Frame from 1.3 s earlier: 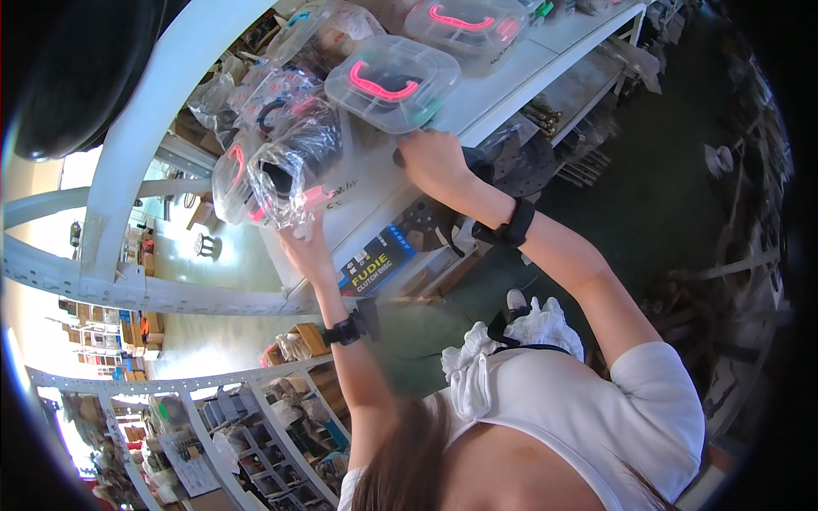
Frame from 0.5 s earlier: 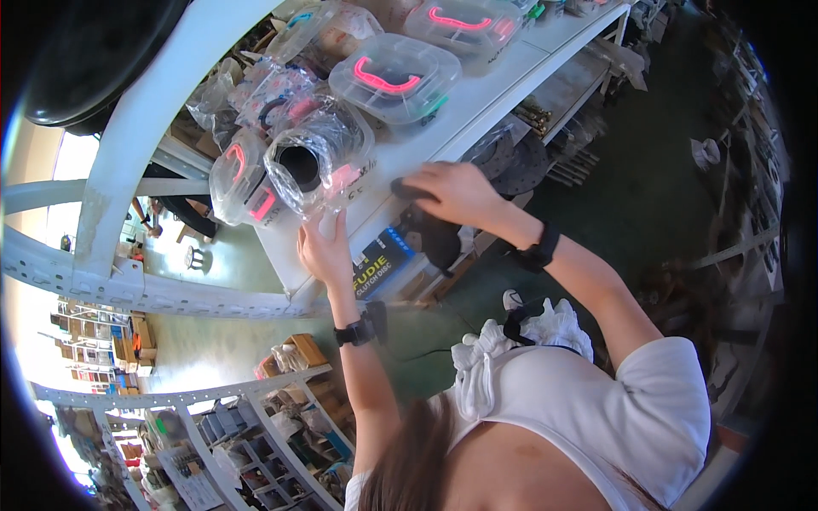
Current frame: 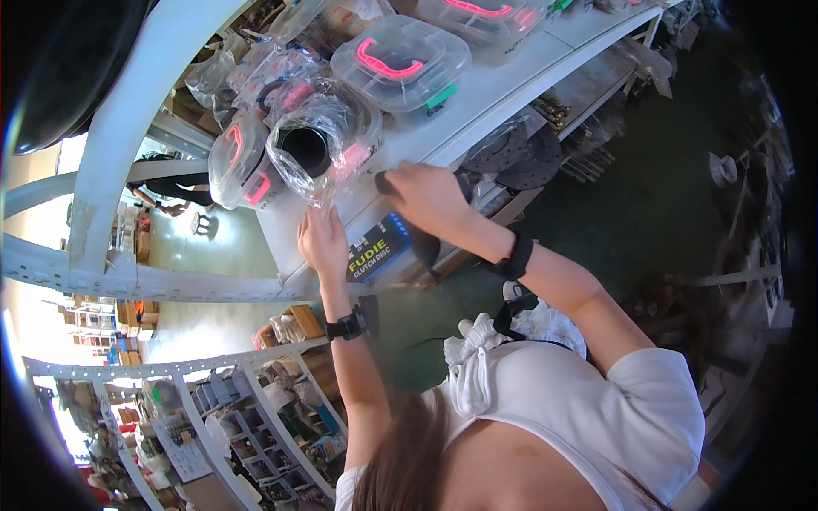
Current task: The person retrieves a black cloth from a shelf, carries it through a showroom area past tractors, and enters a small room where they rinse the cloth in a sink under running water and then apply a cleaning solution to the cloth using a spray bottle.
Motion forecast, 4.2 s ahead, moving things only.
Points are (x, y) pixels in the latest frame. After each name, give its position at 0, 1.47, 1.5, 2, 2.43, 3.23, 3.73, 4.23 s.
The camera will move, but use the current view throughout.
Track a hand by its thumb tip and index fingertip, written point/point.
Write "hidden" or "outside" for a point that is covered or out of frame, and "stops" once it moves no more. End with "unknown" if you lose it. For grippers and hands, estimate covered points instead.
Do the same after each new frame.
black cloth: (426, 236) (416, 220) (418, 222) (434, 198) (508, 153) (359, 203) (321, 218) (262, 198)
left hand: (333, 213)/(322, 199) (309, 340)/(302, 330) (304, 345)/(297, 335) (298, 332)/(301, 328) (277, 277)/(282, 273) (239, 237)/(244, 235) (207, 253)/(212, 253) (193, 266)/(196, 266)
right hand: (394, 199)/(397, 185) (410, 185)/(415, 168) (413, 182)/(418, 166) (432, 172)/(448, 153) (506, 181)/(512, 160) (481, 347)/(491, 341) (324, 211)/(332, 200) (260, 192)/(261, 183)

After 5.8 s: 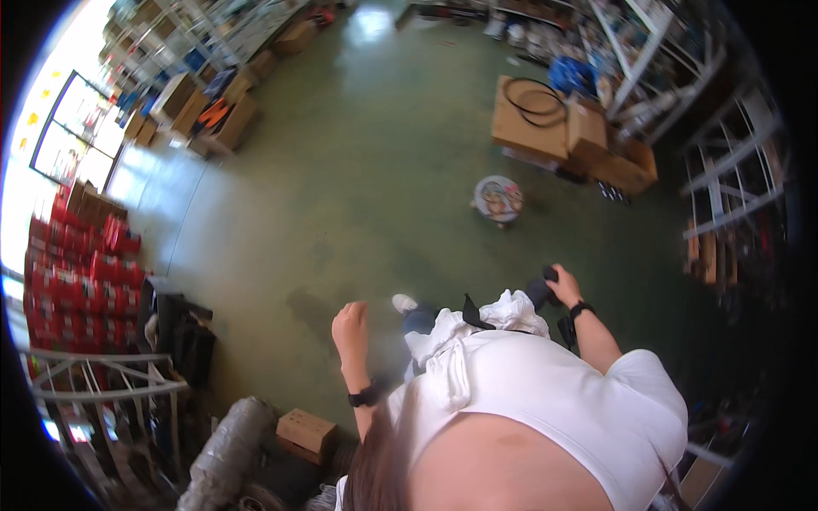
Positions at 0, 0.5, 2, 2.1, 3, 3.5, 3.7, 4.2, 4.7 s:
black cloth: (541, 287) (487, 205) (462, 115) (446, 104) (390, 37) (366, 13) outside outside outside
left hand: (367, 312)/(363, 314) (327, 278)/(329, 278) (296, 87)/(295, 75) (294, 100)/(293, 89) (316, 123)/(318, 128) (328, 8)/(326, 10) outside outside outside
right hand: (547, 286)/(552, 271) (492, 208)/(491, 193) (460, 124)/(465, 118) (445, 111)/(450, 106) (445, 75)/(450, 73) (371, 12)/(372, 9) outside outside outside

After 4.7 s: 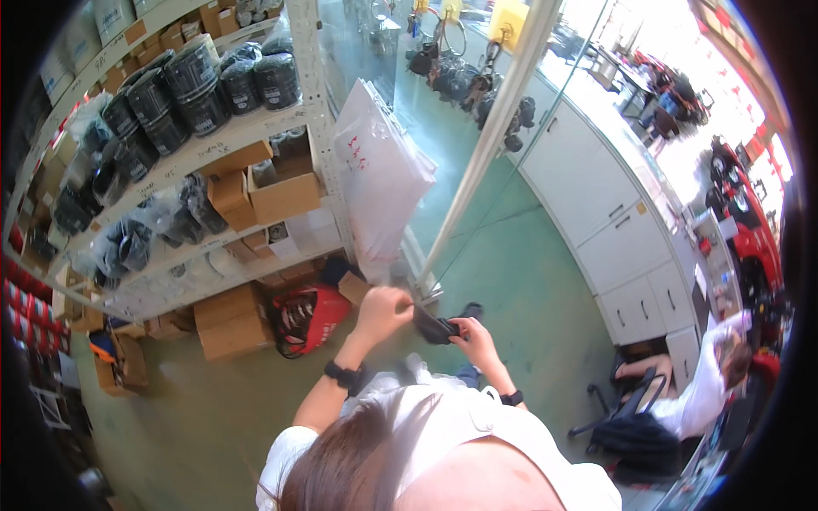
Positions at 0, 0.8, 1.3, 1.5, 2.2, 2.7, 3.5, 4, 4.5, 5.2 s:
black cloth: (435, 327) (516, 231) (569, 182) (549, 165) (475, 87) (452, 47) (413, 22) (395, 10) (375, 3) outside
left hand: (413, 311)/(409, 306) (539, 251)/(535, 248) (549, 179)/(544, 176) (543, 188)/(538, 188) (470, 100)/(465, 101) (445, 57)/(442, 59) (409, 18)/(406, 19) (387, 9)/(385, 9) (371, 4)/(369, 4) outside
right hand: (454, 339)/(454, 322) (535, 219)/(527, 215) (571, 170)/(568, 162) (554, 148)/(550, 144) (488, 84)/(485, 81) (456, 41)/(453, 39) (414, 22)/(412, 21) (397, 9)/(395, 8) (381, 4)/(379, 2) outside

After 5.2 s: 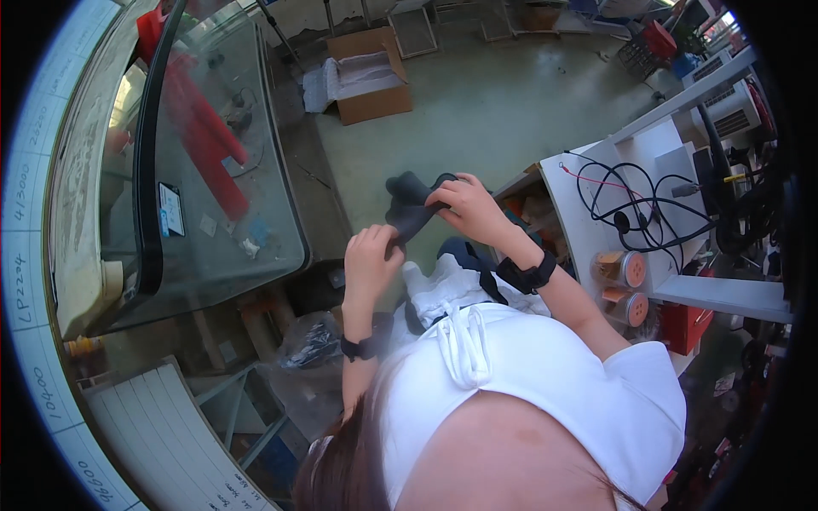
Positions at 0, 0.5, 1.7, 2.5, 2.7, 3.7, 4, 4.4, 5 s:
black cloth: (413, 208) (412, 86) (583, 71) (601, 78) (618, 93) (684, 213) (694, 245) (713, 288) (707, 356)
left hand: (397, 250)/(394, 241) (388, 99)/(386, 90) (578, 60)/(584, 65) (611, 85)/(613, 90) (626, 100)/(627, 107) (687, 210)/(686, 216) (696, 236)/(694, 241) (715, 276)/(713, 278) unknown
right hand: (445, 210)/(436, 204) (439, 89)/(437, 84) (580, 76)/(583, 79) (594, 73)/(597, 77) (611, 91)/(614, 95) (682, 217)/(683, 220) (693, 255)/(694, 257) (713, 297)/(714, 299) (707, 359)/(707, 361)

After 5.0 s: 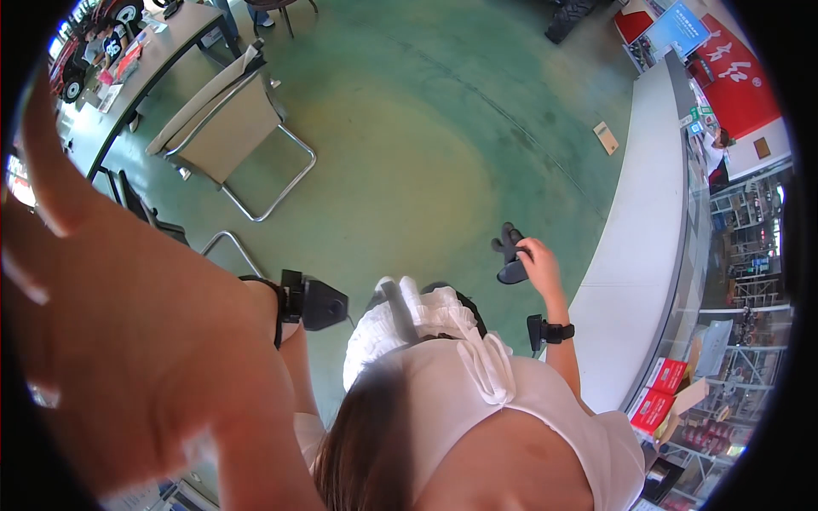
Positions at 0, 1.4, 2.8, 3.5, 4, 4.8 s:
black cloth: (510, 254) (583, 87) (600, 52) (608, 34) (617, 33) (621, 24)
right hand: (517, 256)/(519, 249) (592, 85)/(592, 82) (606, 59)/(608, 59) (616, 40)/(616, 40) (623, 31)/(622, 30) (627, 27)/(626, 26)

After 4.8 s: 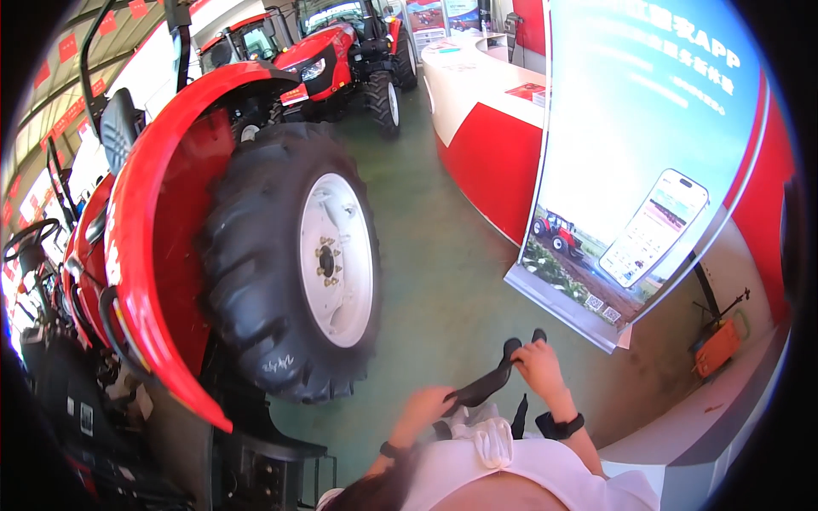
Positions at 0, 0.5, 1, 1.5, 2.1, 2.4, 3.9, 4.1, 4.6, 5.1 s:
black cloth: (491, 378) (471, 289) (421, 188) (415, 143) (398, 111) (413, 105) (421, 68) (423, 67) (432, 56) (439, 56)
left hand: (454, 401)/(453, 397) (439, 275)/(436, 271) (406, 205)/(405, 205) (396, 152)/(397, 150) (384, 121)/(384, 120) (399, 106)/(401, 105) (413, 74)/(414, 73) (415, 73)/(417, 73) (425, 62)/(425, 62) (434, 54)/(434, 54)
right hand: (517, 368)/(514, 363) (494, 282)/(492, 279) (442, 171)/(440, 168) (435, 136)/(434, 134) (413, 107)/(412, 106) (426, 102)/(426, 100) (424, 65)/(423, 64) (428, 63)/(427, 62) (436, 54)/(436, 53) (445, 57)/(446, 56)

